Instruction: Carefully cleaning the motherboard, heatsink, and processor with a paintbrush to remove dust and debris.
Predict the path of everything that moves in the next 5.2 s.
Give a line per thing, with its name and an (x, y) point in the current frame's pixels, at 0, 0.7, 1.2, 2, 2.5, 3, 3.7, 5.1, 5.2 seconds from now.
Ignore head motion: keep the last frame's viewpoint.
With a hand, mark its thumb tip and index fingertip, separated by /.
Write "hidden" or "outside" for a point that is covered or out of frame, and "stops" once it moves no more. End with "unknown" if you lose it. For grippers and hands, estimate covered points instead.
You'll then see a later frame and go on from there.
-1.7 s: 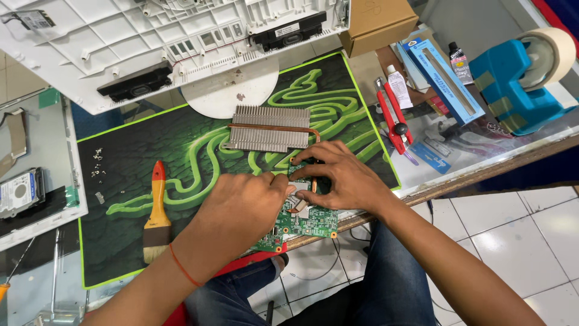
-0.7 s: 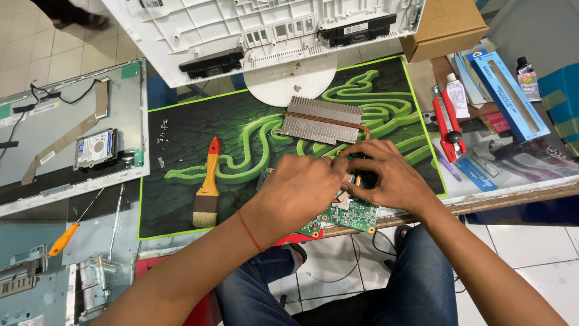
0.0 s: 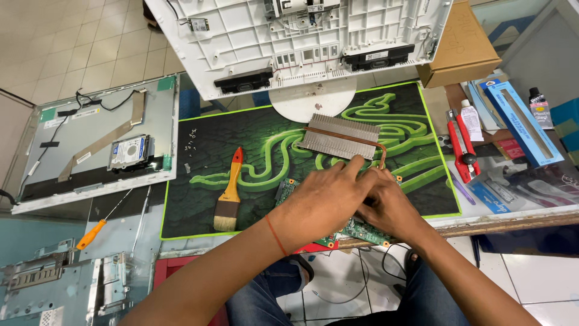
left hand: (346, 197)/(367, 180) (340, 205)/(363, 176) (328, 202)/(335, 198) (351, 221)/(362, 214) (351, 221)/(351, 221) (344, 217)/(349, 217) (345, 219)/(355, 203) (358, 220)/(369, 213) (352, 215)/(363, 208)
right hand: (347, 204)/(359, 205) (356, 201)/(358, 198) (359, 203)/(355, 201) (362, 201)/(363, 203) (357, 200)/(354, 201) (350, 228)/(356, 224) (348, 224)/(359, 222) (349, 221)/(350, 202) (361, 221)/(355, 209)

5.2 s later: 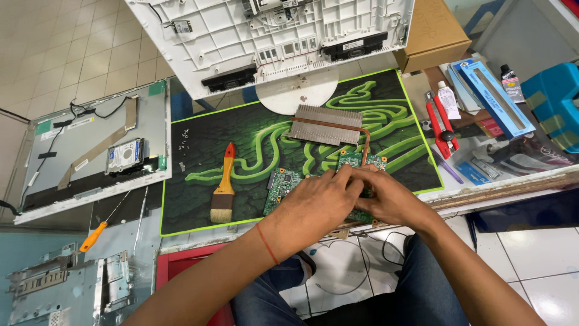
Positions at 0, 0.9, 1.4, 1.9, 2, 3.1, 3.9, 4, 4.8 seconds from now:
left hand: (338, 196)/(348, 188) (342, 186)/(354, 182) (348, 179)/(361, 179) (358, 179)/(368, 181) (361, 180)/(365, 180) (356, 189)/(384, 170) (366, 186)/(382, 168) (366, 171)/(371, 164) (364, 192)/(372, 164)
right hand: (349, 203)/(343, 192) (367, 189)/(362, 189) (371, 189)/(362, 190) (365, 192)/(361, 190) (360, 194)/(359, 185) (360, 185)/(361, 183) (359, 185)/(361, 188) (358, 186)/(356, 185) (356, 187)/(354, 185)

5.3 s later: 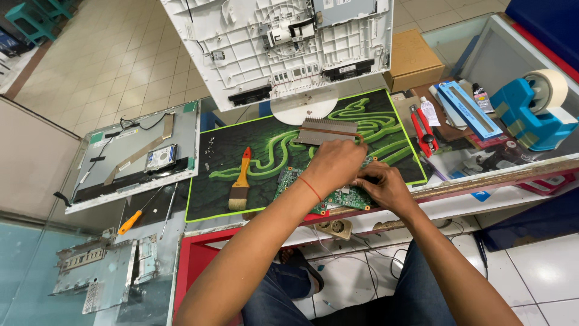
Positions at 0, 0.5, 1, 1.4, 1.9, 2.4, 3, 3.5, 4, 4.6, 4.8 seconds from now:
finned heatsink with copper pipe: (329, 132) (329, 132) (329, 132) (330, 131) (331, 129) (335, 107) (344, 109) (360, 113) stops
neon green screwdriver: hidden hidden (344, 172) (304, 178) (303, 178) (302, 178) stops
left hand: (353, 170)/(357, 154) (358, 174)/(363, 156) (338, 163)/(337, 163) (315, 181)/(299, 183) (312, 180)/(298, 181) (309, 180)/(297, 181) (310, 179)/(296, 183) (310, 179)/(295, 186) (311, 181)/(296, 185) (308, 181)/(295, 183) (305, 184)/(295, 186)
right hand: (351, 181)/(354, 181) (351, 183)/(352, 183) (349, 186)/(350, 175) (339, 194)/(344, 162) (335, 178)/(344, 161) (410, 146)/(389, 136) (394, 146)/(376, 136) (374, 163)/(375, 142) (391, 158)/(383, 139) (382, 163)/(382, 149) (387, 162)/(384, 148)

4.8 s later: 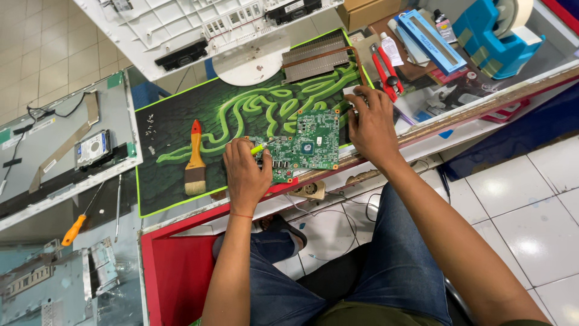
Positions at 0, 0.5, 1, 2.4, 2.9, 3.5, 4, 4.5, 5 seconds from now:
neon green screwdriver: (257, 149) (258, 150) (254, 150) (227, 149) stops
left hand: (265, 152)/(254, 156) (260, 156)/(253, 155) (260, 151)/(249, 151) (234, 154)/(222, 149) (256, 206)/(234, 190) (256, 229)/(238, 203) (260, 230)/(239, 202) (261, 219)/(236, 196) (259, 204)/(235, 194)
right hand: (351, 113)/(346, 98) (352, 112)/(350, 96) (349, 111)/(350, 94) (348, 115)/(351, 96) (352, 119)/(359, 94) (355, 122)/(360, 95) (355, 122)/(359, 93) (350, 121)/(353, 93) (350, 123)/(355, 95)

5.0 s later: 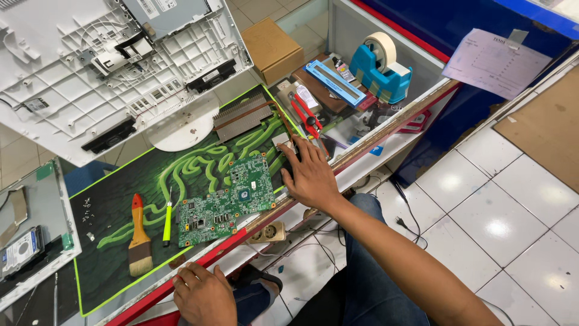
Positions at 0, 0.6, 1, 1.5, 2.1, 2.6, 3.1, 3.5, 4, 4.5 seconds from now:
left hand: (216, 267)/(187, 264) (215, 266)/(191, 267) (213, 260)/(192, 265) (216, 237)/(183, 219) (225, 241)/(187, 231) (225, 242)/(189, 237) (229, 242)/(189, 239) (232, 244)/(190, 239) (230, 247)/(194, 245) (230, 248)/(192, 245)
right hand: (282, 169)/(280, 144) (283, 170)/(281, 146) (284, 170)/(282, 147) (288, 173)/(285, 146) (285, 168)/(291, 149) (286, 174)/(295, 151) (296, 168)/(304, 156) (289, 168)/(294, 151) (326, 83)/(328, 105) (326, 111)/(321, 122)

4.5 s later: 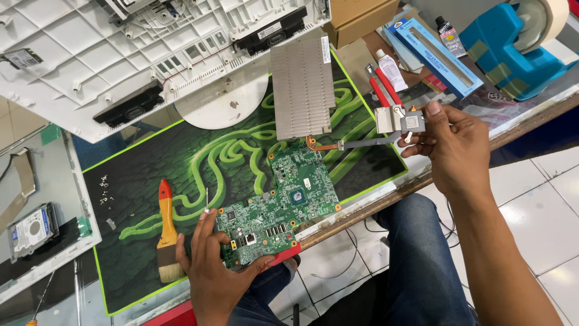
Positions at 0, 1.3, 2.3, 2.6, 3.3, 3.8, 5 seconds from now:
finned heatsink with copper pipe: (303, 89) (314, 315) outside outside outside outside outside
paintbrush with orange and red handle: (167, 232) (167, 232) outside outside outside outside outside
left hand: (273, 259)/(228, 251) (185, 315)/(200, 301) outside outside outside outside outside
right hand: (429, 103)/(412, 115) (410, 272)/(387, 275) (359, 314)/outside (357, 318)/(328, 322) (352, 320)/outside outside/(318, 322) outside

